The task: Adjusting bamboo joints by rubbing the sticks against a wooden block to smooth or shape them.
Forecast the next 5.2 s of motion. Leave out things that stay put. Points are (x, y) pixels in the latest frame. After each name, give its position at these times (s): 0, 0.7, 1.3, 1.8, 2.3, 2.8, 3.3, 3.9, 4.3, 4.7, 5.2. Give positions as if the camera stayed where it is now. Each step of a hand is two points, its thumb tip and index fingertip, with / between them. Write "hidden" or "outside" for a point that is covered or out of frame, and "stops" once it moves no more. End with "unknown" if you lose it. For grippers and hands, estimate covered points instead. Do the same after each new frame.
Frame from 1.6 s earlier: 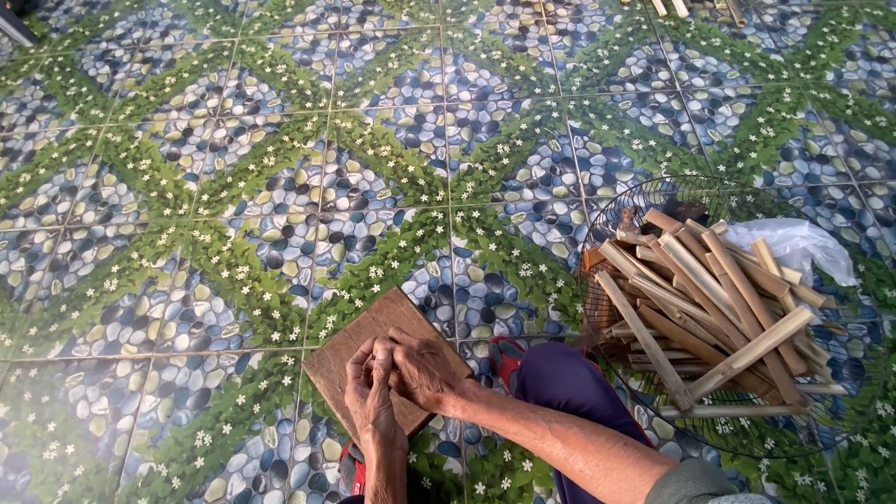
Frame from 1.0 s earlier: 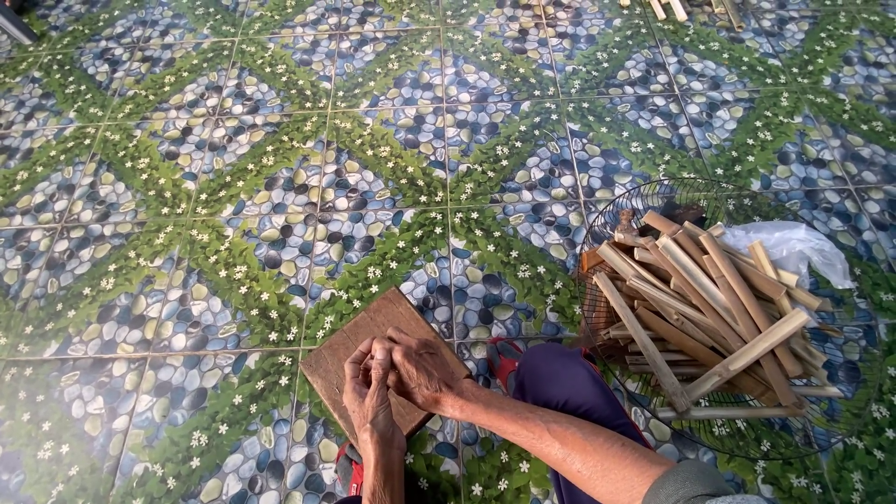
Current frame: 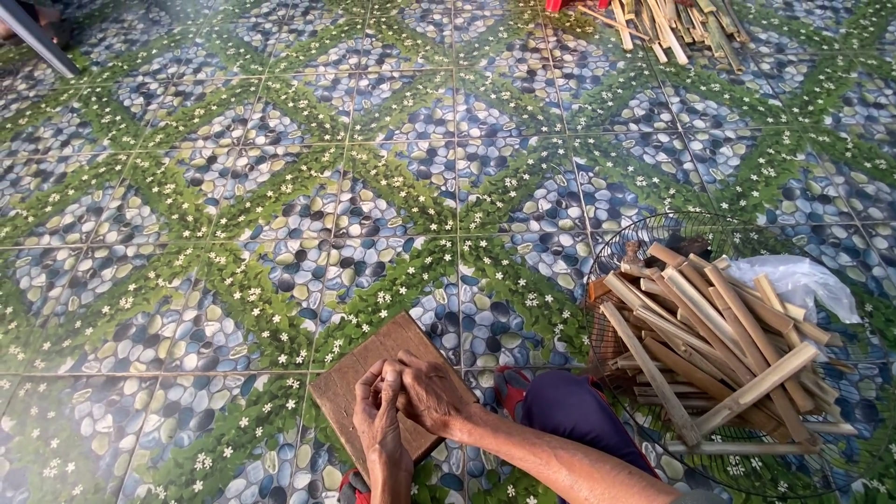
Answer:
short brown bamboo stick with a node: hidden hidden hidden (372, 359) (349, 381) (303, 379) (325, 336) stops
left hand: (392, 374)/(386, 367) (389, 375)/(384, 367) (390, 375)/(387, 365) (370, 382)/(400, 370) (369, 381)/(380, 375) (355, 390)/(345, 376) (372, 384)/(365, 372) (377, 381)/(365, 374) stops
right hand: (387, 393)/(402, 390) (389, 390)/(398, 388) (389, 390)/(392, 393) (385, 367)/(390, 365) (386, 368)/(383, 375) (383, 397)/(370, 369) (379, 396)/(378, 388) (379, 397)/(378, 391) stops

